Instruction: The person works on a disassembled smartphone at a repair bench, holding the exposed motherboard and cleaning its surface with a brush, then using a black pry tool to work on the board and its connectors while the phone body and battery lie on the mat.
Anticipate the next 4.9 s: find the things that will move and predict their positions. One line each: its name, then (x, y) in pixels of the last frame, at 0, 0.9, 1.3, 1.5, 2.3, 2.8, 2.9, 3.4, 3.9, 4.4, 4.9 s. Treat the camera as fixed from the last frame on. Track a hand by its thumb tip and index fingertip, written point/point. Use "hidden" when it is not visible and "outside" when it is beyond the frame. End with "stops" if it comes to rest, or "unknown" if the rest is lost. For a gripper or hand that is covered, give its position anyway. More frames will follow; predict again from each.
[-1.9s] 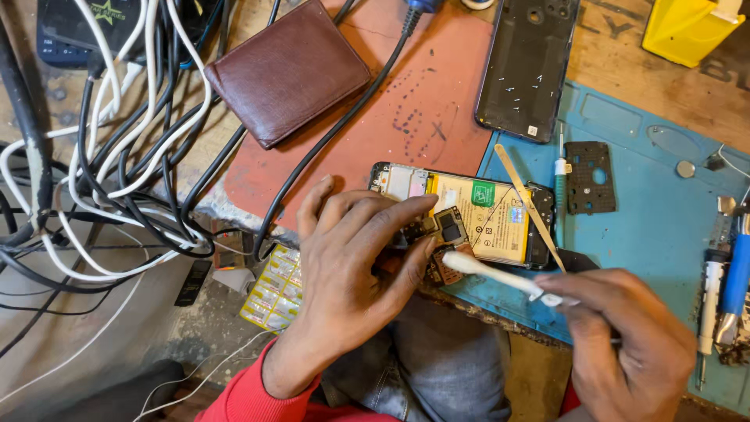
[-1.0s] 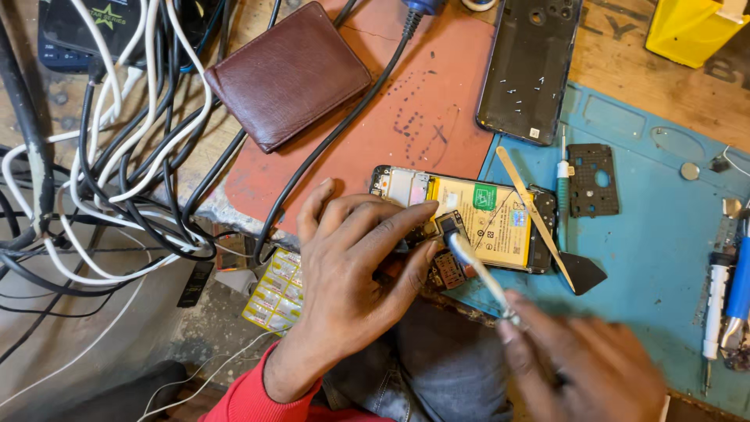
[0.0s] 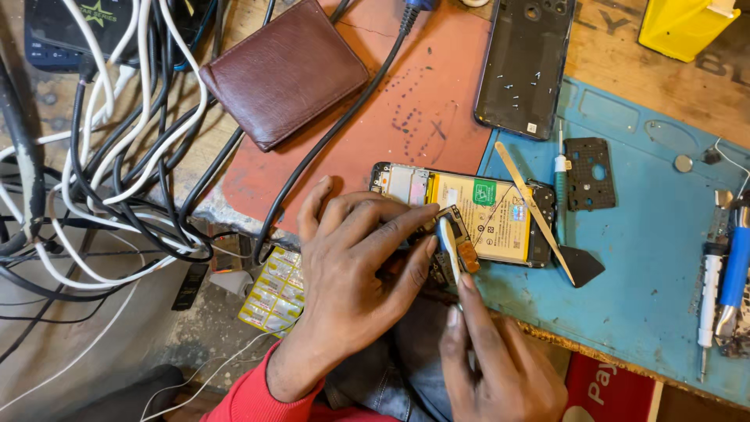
white toothbrush: (459, 288) (476, 311) (470, 279) (470, 285) (474, 289) (679, 227) (702, 229) stops
black pry tool: (580, 265) (580, 265) (580, 265) (580, 265) (580, 265) (580, 265) (580, 265) (574, 295) (449, 273) (449, 284) (440, 278)
left hand: (431, 242)/(431, 207) (432, 244)/(432, 208) (431, 246)/(417, 177) (431, 247)/(418, 181) (432, 247)/(408, 184) (429, 248)/(409, 184) (427, 246)/(421, 202) (460, 305)/(428, 196) (444, 295)/(433, 208) stops
right hand: (459, 320)/(470, 279) (469, 321)/(477, 277) (466, 306)/(473, 266) (470, 308)/(477, 275) (480, 320)/(490, 287) (650, 308)/(674, 285) (596, 300)/(629, 277) (538, 292)/(561, 281) (453, 288)/(460, 269) (445, 290)/(451, 268) (442, 285)/(450, 259)

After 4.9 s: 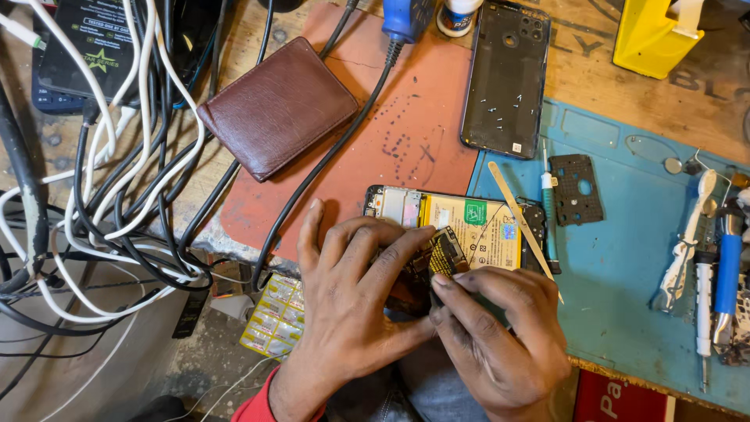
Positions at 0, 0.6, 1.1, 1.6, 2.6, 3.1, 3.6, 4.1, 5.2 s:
black pry tool: (436, 298) (438, 300) (447, 299) (447, 302) (449, 302) (449, 300) (446, 296) (445, 306) (479, 245)
right hand: (441, 303)/(446, 278) (438, 304)/(447, 279) (449, 300)/(453, 280) (449, 298)/(455, 281) (444, 299)/(455, 279) (444, 298)/(456, 280) (441, 295)/(455, 278) (443, 298)/(454, 283) (486, 254)/(522, 230)

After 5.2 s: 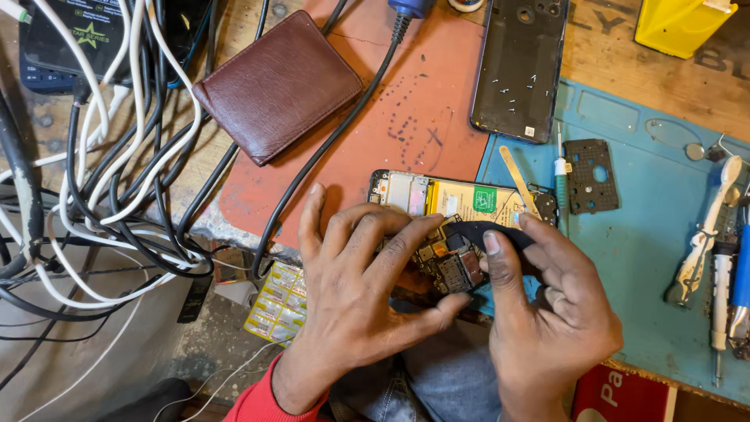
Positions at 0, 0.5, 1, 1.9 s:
right hand: (494, 243)/(532, 219) (493, 242)/(529, 206) (498, 237)/(529, 208) (499, 232)/(522, 195)

